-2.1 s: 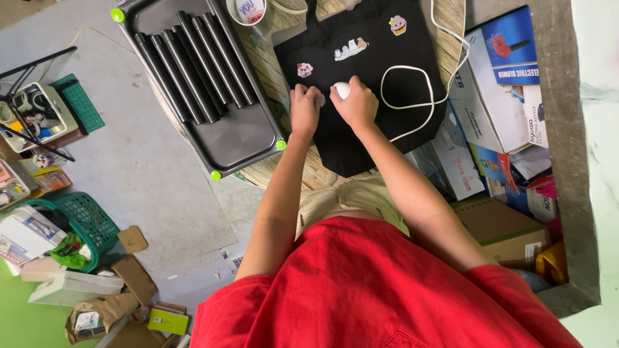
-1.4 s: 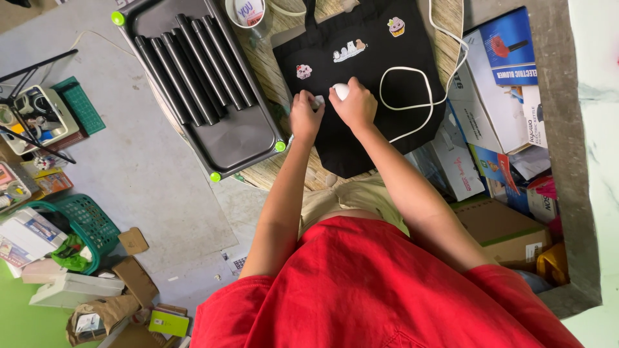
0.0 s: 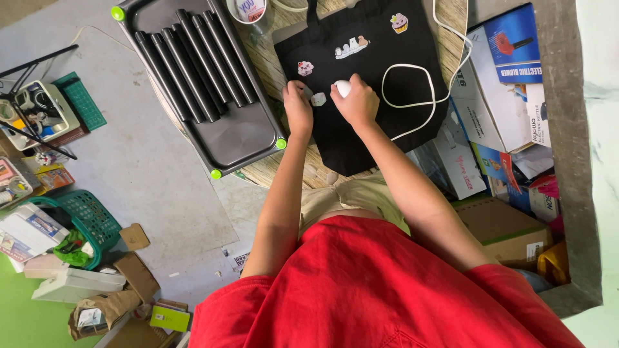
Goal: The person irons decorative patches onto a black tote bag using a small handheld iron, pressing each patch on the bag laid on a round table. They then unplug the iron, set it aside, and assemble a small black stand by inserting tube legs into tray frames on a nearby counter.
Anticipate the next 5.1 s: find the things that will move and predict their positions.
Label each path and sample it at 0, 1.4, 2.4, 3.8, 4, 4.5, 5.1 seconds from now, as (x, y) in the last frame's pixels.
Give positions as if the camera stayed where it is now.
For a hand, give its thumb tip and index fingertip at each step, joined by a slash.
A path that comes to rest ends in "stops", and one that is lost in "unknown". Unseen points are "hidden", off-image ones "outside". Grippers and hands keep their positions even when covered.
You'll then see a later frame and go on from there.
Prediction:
small white and blue handheld iron: (344, 91) (340, 95) (325, 99) (321, 92) (330, 93) (337, 96) (343, 97)
left hand: (300, 92)/(301, 84) (316, 134)/(316, 130) (313, 134)/(314, 130) (315, 152)/(315, 143) (318, 149)/(314, 143) (321, 121)/(314, 95) (320, 117)/(314, 93)
right hand: (333, 85)/(350, 89) (328, 86)/(346, 86) (313, 100)/(325, 89) (310, 96)/(323, 86) (317, 89)/(332, 83) (324, 91)/(341, 86) (330, 93)/(347, 89)

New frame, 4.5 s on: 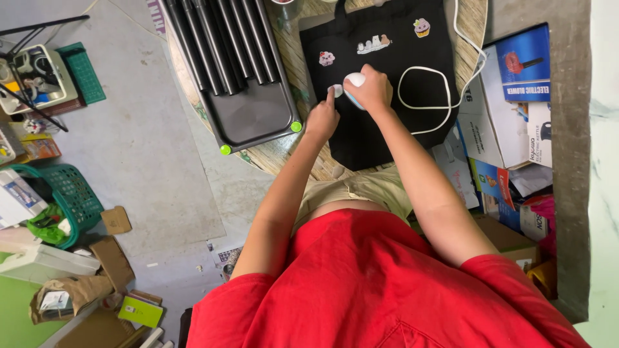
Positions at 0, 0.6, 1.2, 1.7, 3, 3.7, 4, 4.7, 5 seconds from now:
small white and blue handheld iron: (356, 87) (362, 88) (345, 86) (340, 88) (385, 91) (424, 54) (445, 71) outside outside
left hand: (334, 113)/(330, 86) (333, 109)/(331, 85) (334, 117)/(329, 111) (337, 137)/(336, 122) (355, 136)/(350, 120) (403, 104)/(400, 103) (412, 98)/(408, 102) (536, 39)/(523, 44) (550, 39)/(543, 38)
right hand: (345, 81)/(361, 78) (350, 84)/(366, 82) (333, 85)/(349, 82) (329, 91)/(344, 84) (370, 86)/(387, 88) (401, 61)/(419, 54) (423, 89)/(434, 70) outside outside

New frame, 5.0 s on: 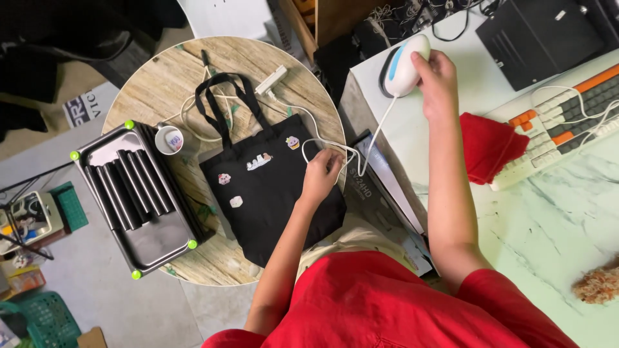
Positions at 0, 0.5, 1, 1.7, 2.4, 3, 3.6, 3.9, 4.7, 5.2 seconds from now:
black tray stand with green caps and tubes: (135, 198) (135, 198) (135, 198) (135, 198) (135, 198) (135, 198) (151, 192) (154, 197) (182, 212) (300, 202)
left hand: (341, 159)/(339, 157) (346, 154)/(346, 153) (343, 156)/(341, 155) (248, 188)/(250, 187) (146, 212)/(136, 205) (118, 216)/(87, 210) (122, 227)/(131, 226) (121, 234)/(132, 233) (148, 269)/(160, 261) (255, 270)/(259, 257)
right hand: (416, 54)/(416, 49) (416, 47)/(414, 48) (404, 75)/(429, 53) (258, 191)/(246, 166) (171, 222)/(159, 204) (150, 208)/(134, 184) (162, 212)/(186, 189) (162, 218)/(181, 197) (193, 247)/(207, 212) (331, 281)/(349, 246)

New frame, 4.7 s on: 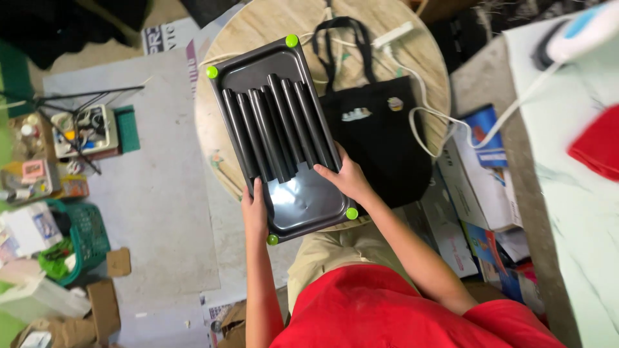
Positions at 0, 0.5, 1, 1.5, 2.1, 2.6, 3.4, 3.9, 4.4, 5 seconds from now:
black tray stand with green caps and tubes: (282, 141) (407, 160) (521, 226) (564, 313) outside outside outside stops
left hand: (256, 180)/(261, 179) (376, 202)/(372, 194) (507, 252)/(495, 234) (580, 324)/(566, 295) outside outside outside (581, 76)/(587, 64) (613, 29)/outside (596, 46)/(615, 16)
right hand: (316, 166)/(329, 139) (464, 227)/(478, 202) (594, 334)/(608, 317) outside outside outside outside (594, 110)/outside (572, 75)/(603, 51) (578, 83)/(605, 57)

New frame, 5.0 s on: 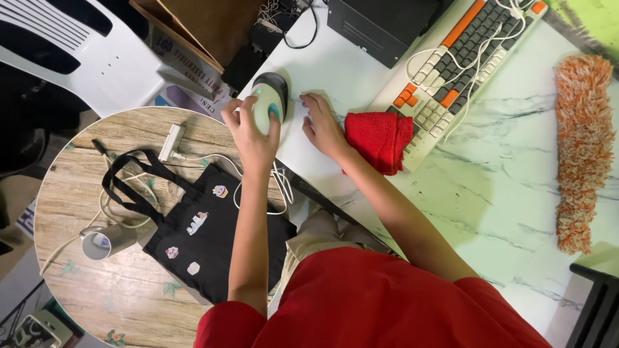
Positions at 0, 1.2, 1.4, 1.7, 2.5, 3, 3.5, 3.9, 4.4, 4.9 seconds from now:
small white and blue handheld iron: (265, 108) (266, 107) (267, 108) (266, 106) (266, 102) (270, 80) (272, 78) (269, 78) (267, 91) (267, 91)
left hand: (272, 114)/(255, 95) (268, 113)/(257, 94) (270, 114)/(257, 94) (270, 112)/(258, 93) (270, 107)/(259, 87) (283, 81)/(272, 63) (286, 76)/(276, 60) (288, 70)/(280, 58) (407, 169)/(416, 156) (539, 286)/(561, 284)
right hand: (307, 120)/(302, 96) (308, 119)/(302, 97) (308, 120)/(302, 98) (308, 119)/(301, 98) (308, 120)/(301, 99) (308, 119)/(303, 100) (309, 119)/(302, 101) (311, 127)/(307, 105) (405, 182)/(415, 164) (538, 294)/(552, 287)

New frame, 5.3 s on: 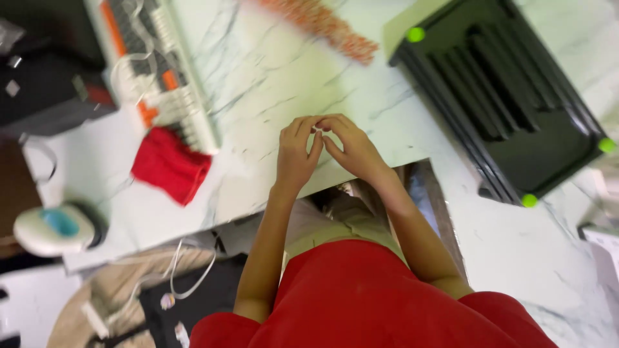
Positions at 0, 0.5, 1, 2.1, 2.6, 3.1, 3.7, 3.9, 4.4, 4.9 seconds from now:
white power cord with plug: (178, 259) (178, 259) (178, 259) (178, 259) (178, 259) (178, 259) (169, 254) (170, 251) (164, 256) (130, 286)
left hand: (320, 136)/(321, 120) (155, 253)/(146, 246) (118, 344)/(105, 346) (114, 324)/(94, 322) (114, 326)/(92, 323) (117, 324)/(94, 322) (113, 326)/(87, 323) (114, 328)/(88, 326) (119, 336)/(96, 338) (136, 325)/(116, 326)
right hand: (323, 140)/(320, 129) (169, 258)/(151, 253) (138, 322)/(133, 321) (129, 304)/(121, 300) (130, 305)/(121, 300) (129, 306)/(119, 302) (143, 305)/(134, 302) (143, 303)/(134, 303) (145, 305)/(127, 304) (141, 314)/(119, 311)

